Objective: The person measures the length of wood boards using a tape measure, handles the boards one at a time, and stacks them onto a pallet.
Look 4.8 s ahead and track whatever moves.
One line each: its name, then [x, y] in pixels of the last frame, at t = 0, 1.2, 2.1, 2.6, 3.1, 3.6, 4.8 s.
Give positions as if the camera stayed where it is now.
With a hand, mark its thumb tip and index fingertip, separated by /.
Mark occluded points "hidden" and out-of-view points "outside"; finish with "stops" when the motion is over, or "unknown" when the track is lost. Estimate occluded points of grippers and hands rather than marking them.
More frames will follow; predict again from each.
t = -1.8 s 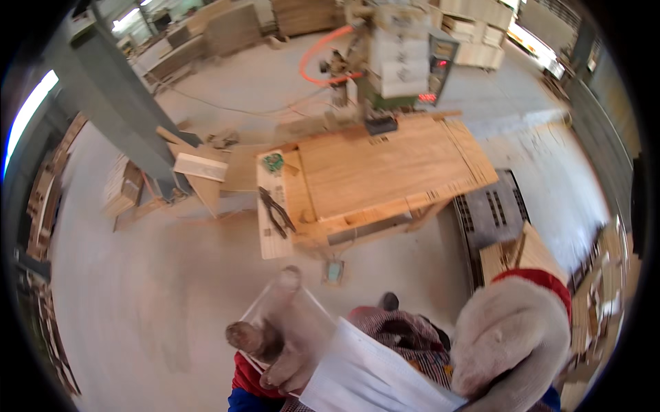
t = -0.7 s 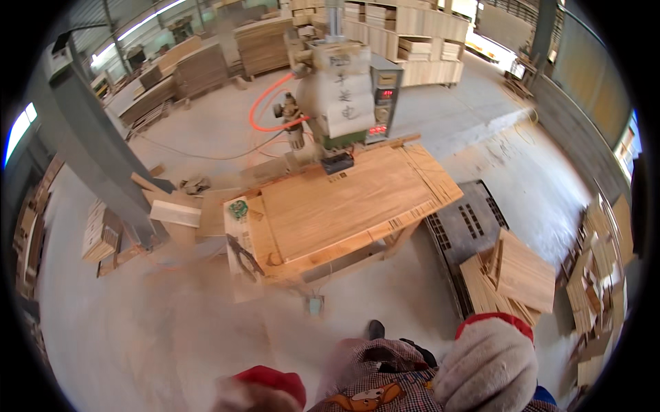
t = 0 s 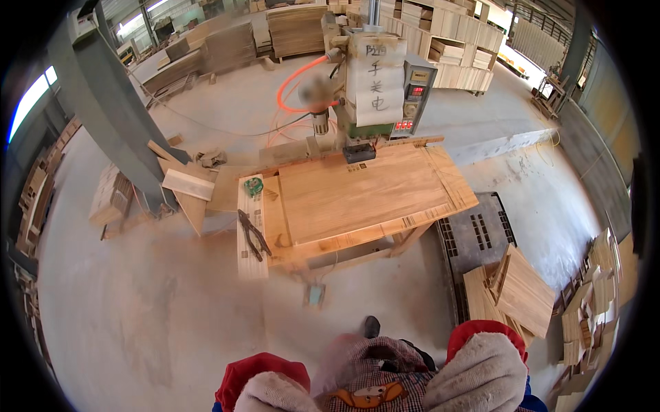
green tape measure: [254, 186] [254, 186] [251, 189] [347, 226] [347, 222] [394, 199] [478, 196]
wooden board with stamped logo: [360, 195] [360, 195] [360, 195] [360, 195] [360, 195] [360, 195] [442, 188]
left hand: outside outside/[390, 410] [255, 201]/[243, 187] [356, 252]/[358, 223] [344, 242]/[338, 243] [263, 204]/[261, 207] [363, 199]/[357, 204]
right hand: outside [477, 290]/[426, 299] [378, 251]/[373, 253] [355, 230]/[345, 237] [345, 252]/[347, 222] [396, 218]/[398, 220] [472, 209]/[474, 211]

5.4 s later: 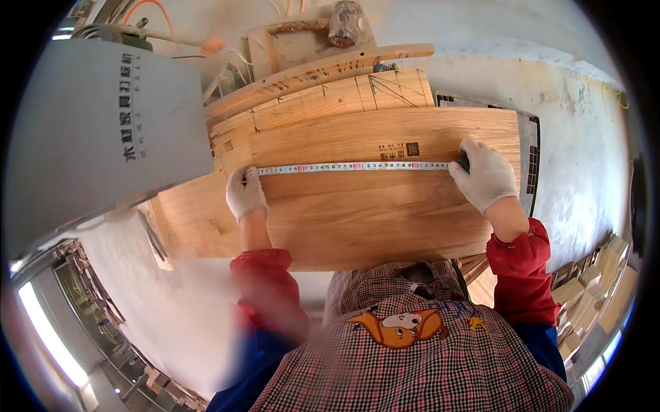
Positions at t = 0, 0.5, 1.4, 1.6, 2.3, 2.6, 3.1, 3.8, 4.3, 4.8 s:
wooden board with stamped logo: [382, 187] [386, 178] [391, 164] [391, 162] [390, 159] [390, 158] [390, 159] [391, 162] [391, 162] [391, 174]
left hand: [252, 169]/[251, 170] [246, 177]/[246, 176] [241, 184]/[242, 186] [242, 184]/[244, 186] [243, 184]/[243, 186] [243, 184]/[243, 186] [243, 183]/[244, 186] [243, 184]/[243, 187] [243, 183]/[244, 186] [246, 177]/[245, 178]

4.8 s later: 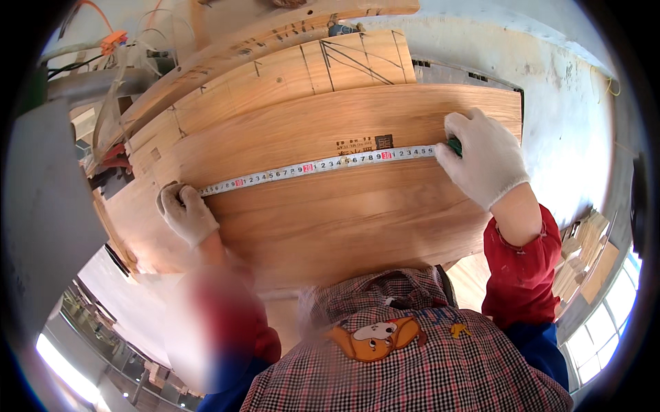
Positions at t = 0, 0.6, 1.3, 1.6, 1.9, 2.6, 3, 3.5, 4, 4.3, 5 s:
green tape measure: [454, 146] [449, 114] [452, 262] [415, 293] [324, 297] [358, 309] [330, 309] [317, 258] [319, 246] stops
wooden board with stamped logo: [356, 183] [349, 193] [374, 201] [354, 217] [281, 230] [230, 218] [224, 224] [237, 220] [240, 212] stops
left hand: [183, 186]/[183, 186] [347, 292]/[348, 273] [323, 274]/[329, 256] [260, 266]/[275, 252] [233, 292]/[246, 270] [192, 268]/[190, 256] [187, 266]/[182, 255] [183, 265]/[180, 260] [179, 268]/[176, 264] stops
right hand: [448, 143]/[461, 141] [453, 124]/[460, 119] [453, 253]/[448, 243] [424, 272]/[415, 276] [335, 284]/[324, 283] [348, 307]/[357, 304] [356, 277]/[369, 271] [321, 246]/[345, 242] [317, 241]/[339, 236] stops

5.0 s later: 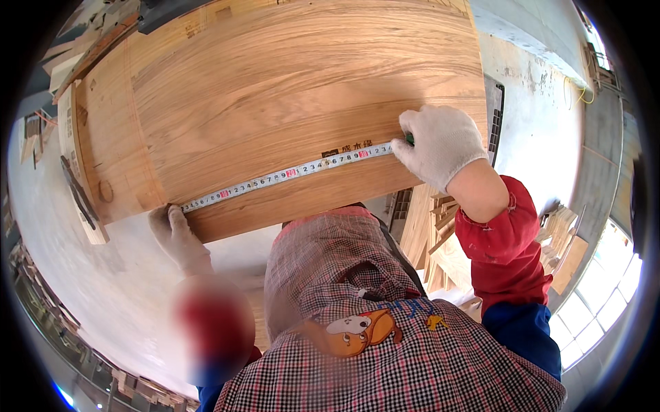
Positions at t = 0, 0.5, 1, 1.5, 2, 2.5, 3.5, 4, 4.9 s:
green tape measure: [409, 139] [406, 137] [405, 137] [402, 136] [412, 141] [344, 219] [358, 271] [419, 276] [311, 278]
wooden board with stamped logo: [311, 103] [314, 102] [315, 104] [312, 103] [307, 107] [316, 103] [369, 141] [409, 161] [312, 118]
left hand: [172, 207]/[166, 204] [172, 204]/[168, 202] [171, 203]/[168, 201] [172, 203]/[168, 201] [182, 199]/[177, 198] [180, 201]/[177, 194] [203, 172]/[222, 163] [281, 224]/[291, 199] [215, 235]/[219, 213]
right hand: [402, 137]/[418, 136] [401, 137]/[417, 136] [401, 136]/[415, 135] [400, 138]/[414, 134] [404, 138]/[420, 132] [329, 230]/[348, 212] [352, 256]/[348, 249] [416, 261]/[414, 257] [305, 290]/[297, 261]

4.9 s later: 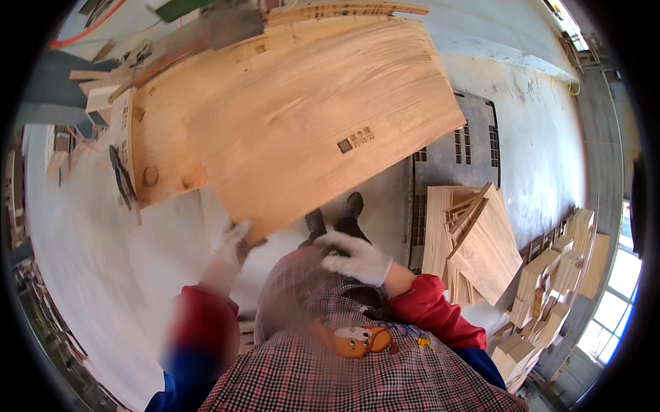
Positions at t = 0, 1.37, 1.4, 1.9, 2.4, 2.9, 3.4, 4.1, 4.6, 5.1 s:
green tape measure: [332, 252] [394, 117] [394, 115] [390, 110] [391, 110] [391, 109] [369, 186] [410, 244] [435, 243] hidden
wooden board with stamped logo: [325, 124] [299, 116] [300, 116] [310, 117] [311, 118] [308, 118] [313, 116] [370, 148] [378, 158] [354, 162]
left hand: [246, 218]/[250, 207] [221, 206]/[220, 206] [220, 206]/[220, 206] [214, 204]/[216, 208] [213, 205]/[215, 209] [211, 202]/[216, 206] [214, 190]/[228, 187] [262, 207]/[290, 202] [286, 223]/[283, 210] [369, 279]/[372, 261]
right hand: [326, 261]/[319, 240] [391, 127]/[406, 124] [390, 126]/[405, 124] [385, 121]/[400, 120] [385, 121]/[403, 120] [384, 122]/[399, 120] [352, 202]/[356, 184] [404, 223]/[399, 221] [425, 228]/[420, 221] [469, 150]/[465, 141]

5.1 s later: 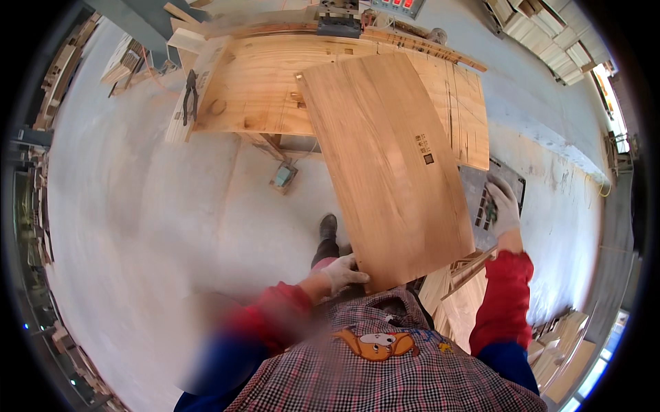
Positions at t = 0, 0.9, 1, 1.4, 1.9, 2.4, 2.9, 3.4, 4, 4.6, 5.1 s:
green tape measure: hidden hidden hidden [476, 186] [458, 164] [457, 163] [455, 162] [455, 162] [453, 159] [459, 162] [461, 163]
wooden board with stamped logo: [392, 170] [407, 110] [399, 102] [368, 90] [334, 84] [331, 82] [329, 82] stops
left hand: [367, 280]/[375, 266] [309, 153]/[305, 141] [295, 141]/[289, 124] [278, 128]/[275, 109] [248, 129]/[242, 110] [245, 132]/[238, 111] [245, 132]/[237, 113] [244, 132]/[235, 113] [243, 131]/[231, 112] [239, 129]/[217, 113] [238, 127]/[219, 112]
right hand: [491, 191]/[490, 184] [485, 188]/[491, 181] [483, 186]/[491, 180] [474, 160]/[477, 162] [448, 135]/[459, 138] [447, 136]/[459, 135] [443, 134]/[457, 136] [443, 135]/[458, 135] [439, 132]/[454, 133] [446, 136]/[460, 134] [449, 139]/[462, 138]

